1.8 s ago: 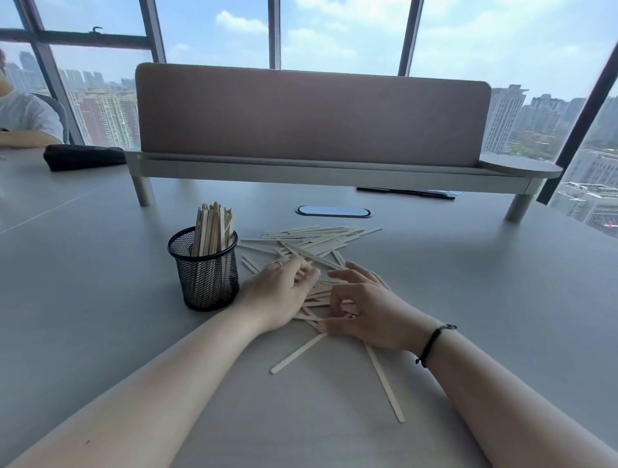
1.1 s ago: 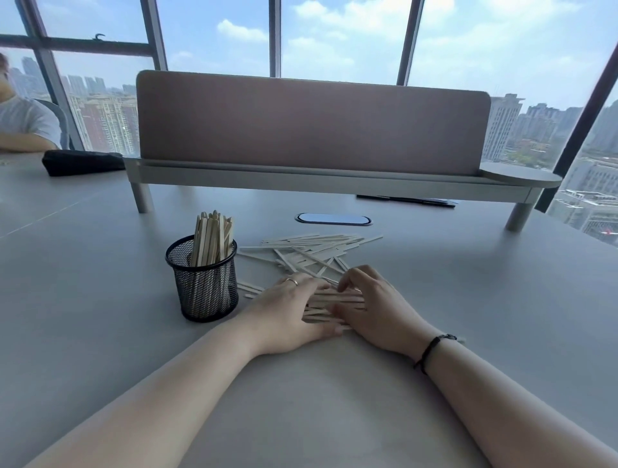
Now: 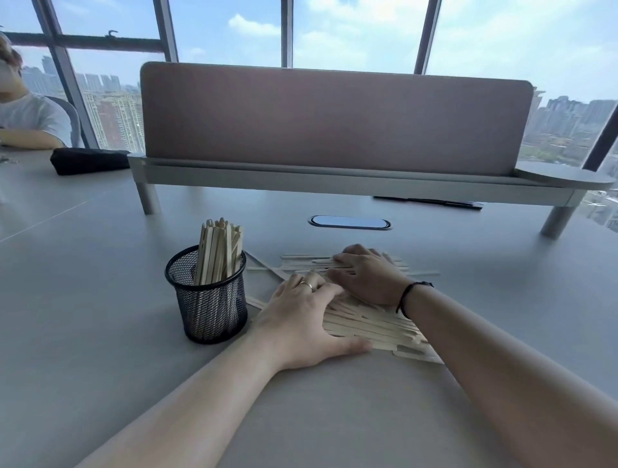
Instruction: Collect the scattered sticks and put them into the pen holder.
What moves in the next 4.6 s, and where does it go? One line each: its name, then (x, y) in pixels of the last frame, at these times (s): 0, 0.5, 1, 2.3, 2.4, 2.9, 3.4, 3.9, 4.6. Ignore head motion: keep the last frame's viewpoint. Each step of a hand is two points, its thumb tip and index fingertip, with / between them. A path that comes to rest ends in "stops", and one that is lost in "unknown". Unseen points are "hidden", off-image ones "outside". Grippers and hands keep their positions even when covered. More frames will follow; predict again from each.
bunch of wooden sticks: (357, 314) (358, 312) (360, 317) (374, 328) (374, 329) (372, 328) (372, 325) (388, 287) (379, 281)
left hand: (373, 345)/(346, 288) (374, 339)/(339, 277) (354, 317)/(321, 273) (379, 369)/(357, 292) (380, 367)/(355, 293) (383, 361)/(349, 296) (382, 358)/(344, 301) (380, 347)/(328, 249) (366, 325)/(354, 303)
right hand: (328, 269)/(331, 260) (366, 292)/(367, 274) (383, 311)/(388, 290) (364, 282)/(373, 282) (366, 281)/(377, 289) (355, 282)/(386, 301) (353, 282)/(394, 305) (369, 262)/(416, 294) (363, 248)/(398, 288)

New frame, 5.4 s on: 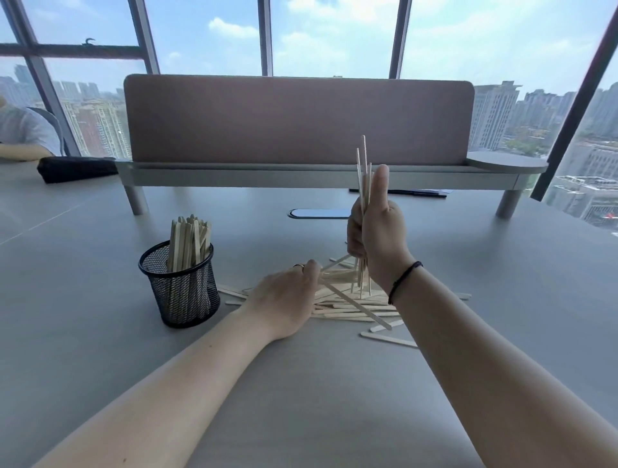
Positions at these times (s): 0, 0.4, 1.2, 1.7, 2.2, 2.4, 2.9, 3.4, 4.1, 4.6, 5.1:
bunch of wooden sticks: (364, 220) (385, 223) (369, 227) (354, 233) (340, 237) (336, 234) (320, 230) (196, 150) (183, 244) hidden hidden
bunch of wooden sticks: (317, 282) (318, 277) (289, 248) (283, 222) (270, 223) (267, 228) (251, 222) (128, 121) (147, 190) (174, 196) (176, 230)
left hand: (306, 285)/(313, 271) (317, 276)/(310, 274) (278, 250)/(275, 266) (277, 225)/(279, 255) (292, 224)/(259, 259) (291, 227)/(265, 266) (278, 219)/(258, 251) (168, 115)/(146, 150) (168, 194)/(157, 219) (177, 223)/(180, 244) (204, 227)/(187, 202)
right hand: (379, 167)/(378, 220) (420, 172)/(395, 218) (340, 192)/(369, 221) (331, 200)/(353, 242) (313, 219)/(329, 251) (305, 215)/(323, 251) (296, 210)/(314, 249) (177, 110)/(189, 157) (155, 154)/(163, 175) (90, 106)/(144, 81) (162, 184)/(160, 197)

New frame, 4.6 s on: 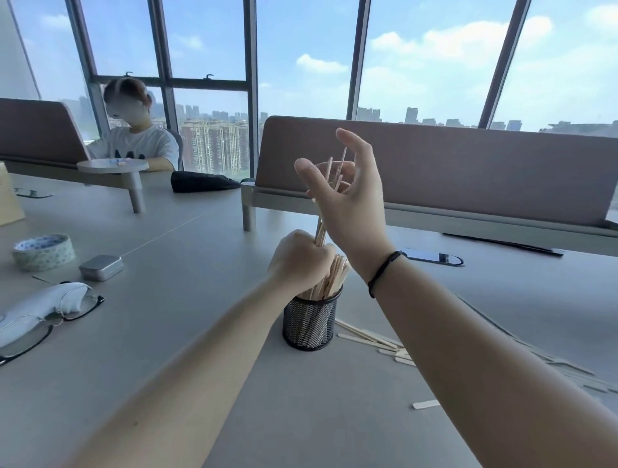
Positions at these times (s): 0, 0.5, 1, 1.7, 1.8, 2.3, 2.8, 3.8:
bunch of wooden sticks: (321, 232) (317, 262) hidden hidden hidden hidden hidden hidden
bunch of wooden sticks: hidden hidden (448, 359) (489, 364) (492, 365) (483, 356) (491, 378) (495, 377)
left hand: (318, 255)/(320, 276) (346, 264)/(327, 236) (391, 259)/(375, 248) (478, 399)/(453, 323) (481, 388)/(465, 322) (483, 380)/(439, 312) (493, 403)/(457, 328) (483, 380)/(464, 347)
right hand: (300, 160)/(331, 138) (315, 220)/(308, 230) (385, 267)/(378, 258) (501, 328)/(503, 324) (493, 328)/(496, 334) (489, 338)/(495, 337) (478, 332)/(474, 346) (469, 327)/(490, 357)

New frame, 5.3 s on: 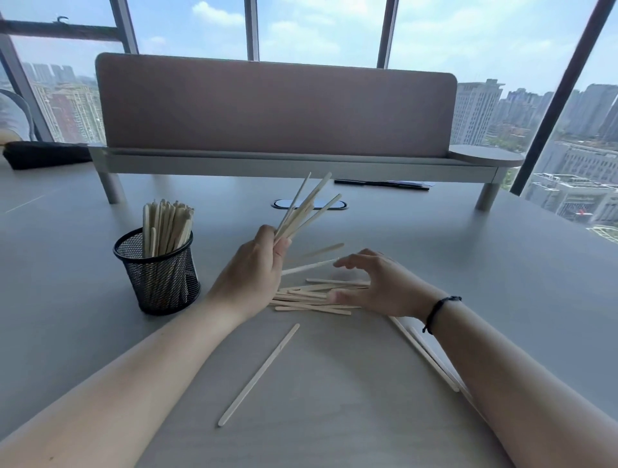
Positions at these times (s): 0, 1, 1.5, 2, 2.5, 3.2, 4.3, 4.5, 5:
bunch of wooden sticks: (285, 232) (273, 234) (260, 226) (259, 239) (251, 248) (237, 245) (250, 264) (244, 264) (92, 145)
bunch of wooden sticks: (323, 297) (312, 289) (308, 292) (309, 284) (315, 270) (330, 218) (315, 267) (318, 267) (292, 249)
left hand: (285, 239)/(277, 251) (310, 249)/(267, 264) (283, 218)/(260, 255) (287, 231)/(263, 265) (279, 223)/(245, 253) (261, 208)/(235, 251) (273, 222)/(267, 259) (263, 209)/(241, 253) (14, 22)/(53, 119)
right hand: (329, 295)/(333, 269) (300, 294)/(323, 283) (295, 300)/(328, 286) (299, 289)/(328, 284) (302, 281)/(335, 270) (315, 221)/(350, 239) (285, 221)/(315, 249) (293, 216)/(326, 247) (278, 178)/(308, 215)

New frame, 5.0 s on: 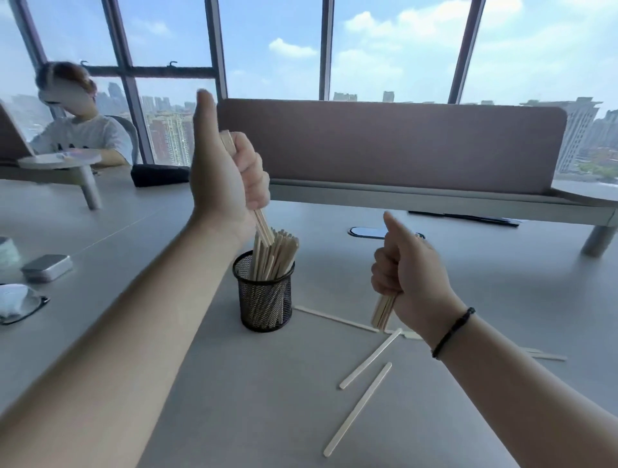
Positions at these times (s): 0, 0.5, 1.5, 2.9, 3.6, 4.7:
bunch of wooden sticks: (246, 188) (249, 251) hidden hidden hidden hidden
bunch of wooden sticks: (394, 288) (265, 212) hidden hidden hidden hidden
bunch of wooden sticks: hidden hidden (441, 352) (423, 338) (403, 329) (415, 335)
left hand: (215, 99)/(224, 168) (235, 203)/(257, 217) (402, 298)/(399, 286) (440, 370)/(428, 304) (424, 361)/(391, 285) (430, 354)/(411, 304)
right hand: (385, 218)/(414, 256) (273, 136)/(288, 167) (382, 268)/(371, 249) (428, 313)/(424, 295) (406, 297)/(397, 306) (435, 265)/(410, 277)

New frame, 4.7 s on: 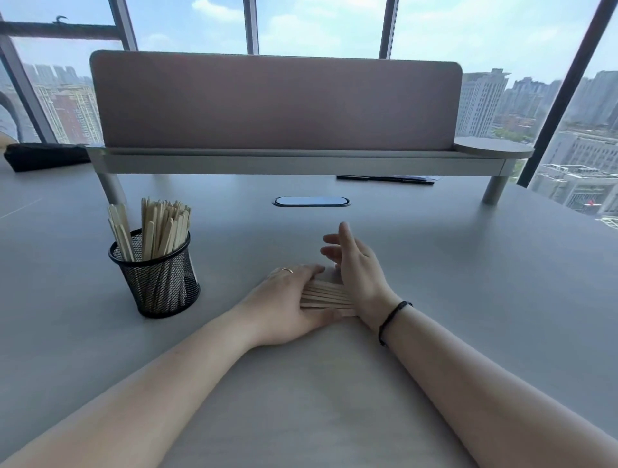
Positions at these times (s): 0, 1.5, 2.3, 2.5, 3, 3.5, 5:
black mesh pen holder: (157, 277) (157, 277) (157, 277) (157, 277) (157, 277) (157, 277) (170, 283)
bunch of wooden sticks: (323, 295) (309, 271) (229, 234) (187, 196) (89, 153) (149, 226) hidden
small bunch of wooden sticks: hidden (324, 305) (289, 300) (286, 298) (289, 241) (208, 152) hidden
left hand: (340, 311)/(324, 266) (299, 272)/(309, 273) (250, 192)/(235, 258) (199, 139)/(191, 213) (90, 96)/(98, 162) (139, 142)/(145, 164) (172, 291)/(166, 231)
right hand: (342, 224)/(322, 239) (348, 241)/(334, 252) (314, 296)/(310, 304) (310, 291)/(312, 300) (299, 248)/(298, 257) (194, 130)/(203, 170) (188, 219)/(212, 204)

